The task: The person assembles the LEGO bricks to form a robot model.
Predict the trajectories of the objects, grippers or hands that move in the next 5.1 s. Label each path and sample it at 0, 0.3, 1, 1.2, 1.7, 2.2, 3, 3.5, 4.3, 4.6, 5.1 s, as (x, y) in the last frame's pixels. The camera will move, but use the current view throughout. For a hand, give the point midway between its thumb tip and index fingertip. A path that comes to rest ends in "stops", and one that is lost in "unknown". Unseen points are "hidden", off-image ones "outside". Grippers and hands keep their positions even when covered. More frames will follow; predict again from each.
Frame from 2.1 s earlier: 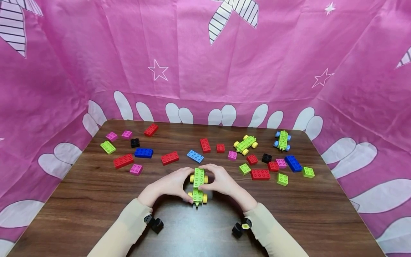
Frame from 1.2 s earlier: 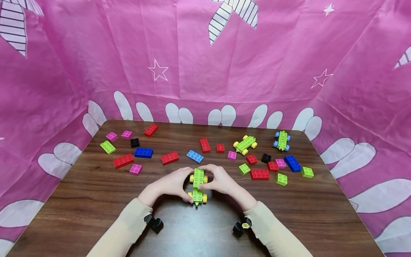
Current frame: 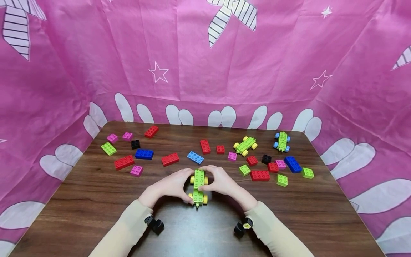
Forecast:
small square red brick: (220, 149) (220, 149) (220, 149) (220, 149) (220, 149) (220, 149) (220, 149) (220, 149) (219, 148) (218, 148) (211, 152)
left hand: (199, 189) (199, 189) (199, 182) stops
right hand: (202, 180) (202, 180) (206, 176) (209, 171) (221, 157) (225, 150) (223, 149) (223, 149) (222, 148) (220, 148) (213, 153)

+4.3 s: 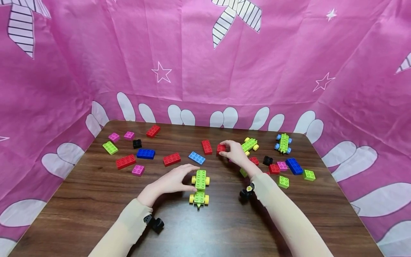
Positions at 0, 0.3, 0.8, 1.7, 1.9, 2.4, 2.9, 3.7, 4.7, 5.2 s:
small square red brick: (222, 148) (220, 149) (214, 153) (205, 166) (204, 167) (203, 170) stops
right hand: (224, 149) (222, 149) (215, 154) (206, 168) (205, 169) (204, 172) stops

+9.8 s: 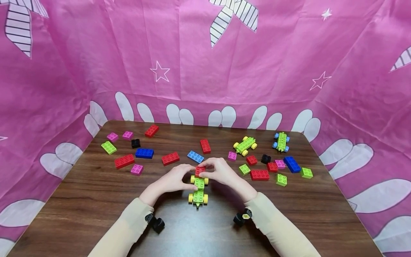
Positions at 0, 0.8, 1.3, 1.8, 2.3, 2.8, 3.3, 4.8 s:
long lime green brick: (200, 182) (200, 182) (200, 182) (199, 183) (192, 184) (180, 180) (176, 178) (173, 177)
green car base with yellow wheels: (198, 196) (198, 196) (198, 196) (199, 196) (191, 196) (179, 193) (174, 191) (172, 190)
small square red brick: (200, 171) (200, 171) (200, 171) (200, 171) (193, 172) (182, 169) (177, 167) (174, 166)
right hand: (202, 172) (203, 171) (205, 173) (205, 174) (198, 174) (187, 172) (182, 170) (189, 166)

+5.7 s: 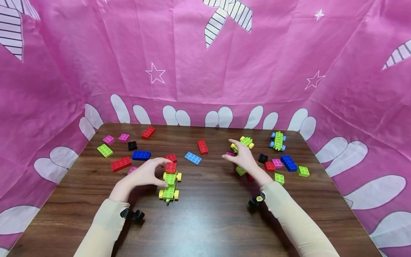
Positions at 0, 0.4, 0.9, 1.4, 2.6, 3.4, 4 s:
green car base with yellow wheels: (243, 143) (243, 143) (242, 145) (241, 145) (241, 145) (241, 142) (227, 150)
right hand: (230, 148) (240, 145) (246, 143) (247, 143) (246, 143) (247, 139) (231, 149)

